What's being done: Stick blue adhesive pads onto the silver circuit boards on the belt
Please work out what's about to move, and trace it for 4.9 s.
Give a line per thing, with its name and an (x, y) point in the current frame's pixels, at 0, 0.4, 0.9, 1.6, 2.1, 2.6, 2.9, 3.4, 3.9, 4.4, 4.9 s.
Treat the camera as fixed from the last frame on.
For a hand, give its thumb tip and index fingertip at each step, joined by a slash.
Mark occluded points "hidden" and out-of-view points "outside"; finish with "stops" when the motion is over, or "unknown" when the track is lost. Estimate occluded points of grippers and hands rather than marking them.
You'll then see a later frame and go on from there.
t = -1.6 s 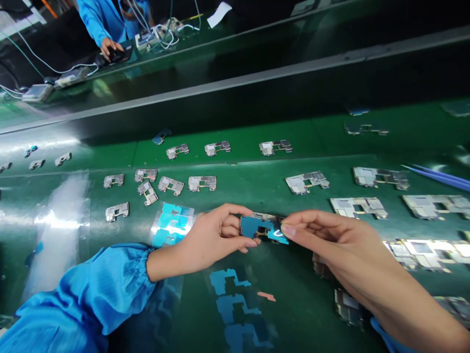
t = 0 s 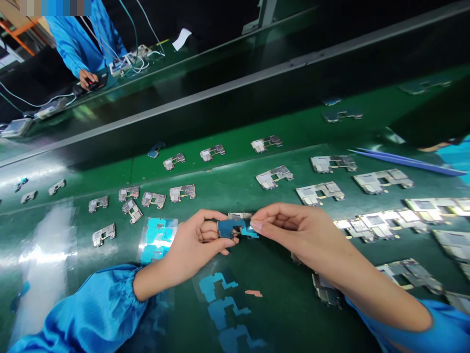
silver circuit board: (236, 228) (239, 228) (239, 229) (206, 136) stops
silver circuit board: (174, 161) (174, 161) (174, 161) (193, 154) (200, 185) (211, 234) (213, 251) (219, 254) (220, 252) (221, 252) (223, 250)
blue adhesive pad: (236, 228) (239, 228) (239, 229) (206, 135) stops
blue adhesive pad: (216, 283) (216, 283) (216, 283) (216, 283) (216, 283) (213, 322) (230, 235) (226, 249) stops
left hand: (237, 243)/(224, 221) (237, 243)/(223, 221) (242, 253)/(223, 225) (197, 148)/(192, 142) (197, 185)/(201, 177) (217, 244)/(216, 219) (225, 265)/(223, 232) (227, 272)/(227, 236) (227, 272)/(227, 236) (227, 274)/(227, 238) (227, 273)/(225, 235)
right hand: (250, 222)/(253, 228) (250, 222)/(252, 226) (244, 226)/(246, 223) (254, 233)/(250, 226) (224, 276)/(218, 270) (246, 297)/(230, 310) (246, 242)/(252, 235) (236, 248)/(246, 248) (235, 248)/(246, 250) (235, 244)/(243, 250) (238, 243)/(244, 252)

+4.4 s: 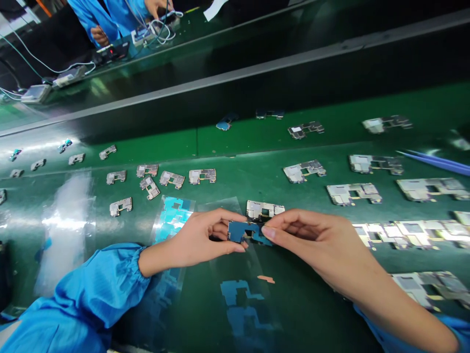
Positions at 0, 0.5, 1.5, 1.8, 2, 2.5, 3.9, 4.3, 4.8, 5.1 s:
silver circuit board: (248, 233) (249, 232) (253, 232) (255, 232) (255, 232) (229, 118) (252, 131) stops
silver circuit board: (265, 210) (265, 210) (265, 210) (265, 210) (265, 210) (265, 210) (280, 227) (284, 248) (283, 253) (282, 254)
blue adhesive pad: (248, 232) (249, 232) (252, 231) (253, 231) (253, 231) (229, 118) (252, 131) stops
blue adhesive pad: (239, 291) (239, 291) (239, 291) (239, 291) (239, 291) (239, 291) (321, 246) (287, 251) (282, 254) (282, 256)
left hand: (247, 255)/(248, 223) (245, 255)/(245, 220) (246, 253)/(243, 221) (246, 253)/(243, 221) (246, 251)/(243, 220) (219, 127)/(220, 128) (271, 241)/(272, 223) (276, 269)/(266, 237) (279, 279)/(269, 243) (278, 281)/(267, 240)
right hand: (261, 228)/(265, 236) (263, 228)/(266, 238) (264, 228)/(266, 235) (264, 228)/(264, 234) (262, 226)/(266, 232) (259, 285)/(255, 264) (354, 258)/(351, 256) (313, 259)/(315, 264) (302, 262)/(308, 266) (304, 261)/(309, 266)

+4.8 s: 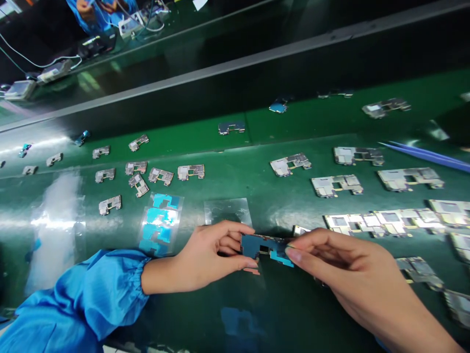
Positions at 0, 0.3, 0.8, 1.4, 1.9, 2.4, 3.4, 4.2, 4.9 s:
silver circuit board: (264, 246) (264, 247) (264, 248) (267, 248) (271, 248) (269, 248) (260, 251) (266, 258) (240, 120)
blue adhesive pad: (265, 247) (265, 249) (266, 249) (266, 249) (268, 248) (267, 246) (260, 250) (265, 257) (240, 120)
left hand: (260, 271)/(253, 236) (259, 273)/(252, 234) (259, 269)/(252, 238) (259, 264)/(250, 238) (259, 266)/(247, 238) (259, 265)/(244, 235) (259, 264)/(245, 240) (271, 261)/(249, 242) (252, 199)/(249, 183)
right hand: (283, 254)/(289, 257) (285, 253)/(291, 257) (285, 253)/(291, 257) (283, 249)/(287, 256) (284, 247)/(289, 255) (278, 249)/(281, 232) (275, 243)/(276, 248) (268, 248)/(268, 227) (247, 276)/(233, 243)

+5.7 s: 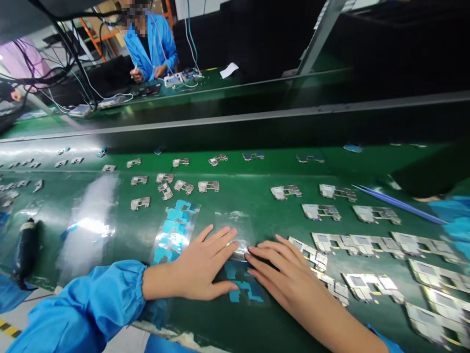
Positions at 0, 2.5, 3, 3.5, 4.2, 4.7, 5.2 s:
silver circuit board: (181, 162) (181, 162) (181, 162) (208, 161) (269, 238) (270, 228) (273, 223)
blue adhesive pad: (239, 271) hidden hidden hidden (266, 237) (263, 242) (263, 243)
left hand: (239, 293)/(239, 246) (235, 291)/(240, 241) (239, 310)/(236, 235) (206, 163)/(203, 155) (257, 250)/(250, 227) (255, 256)/(251, 230) (256, 255)/(253, 230)

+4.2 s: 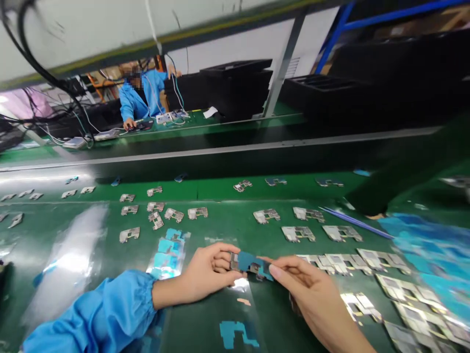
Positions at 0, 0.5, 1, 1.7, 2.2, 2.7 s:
silver circuit board: (248, 265) (250, 261) (250, 258) (251, 257) (259, 253) (262, 251)

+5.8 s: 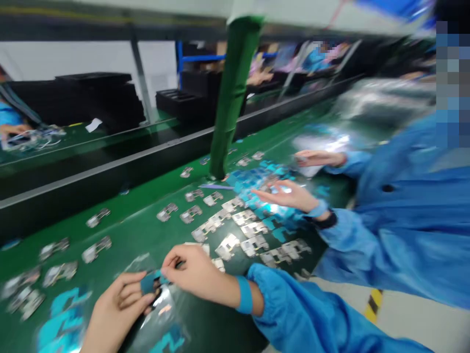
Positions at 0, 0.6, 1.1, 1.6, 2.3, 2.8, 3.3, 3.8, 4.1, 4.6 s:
blue adhesive pad: (154, 281) (161, 281) stops
right hand: (168, 271)/(167, 272) (166, 270)/(170, 276) (167, 269)/(170, 276) (168, 269)/(173, 275) stops

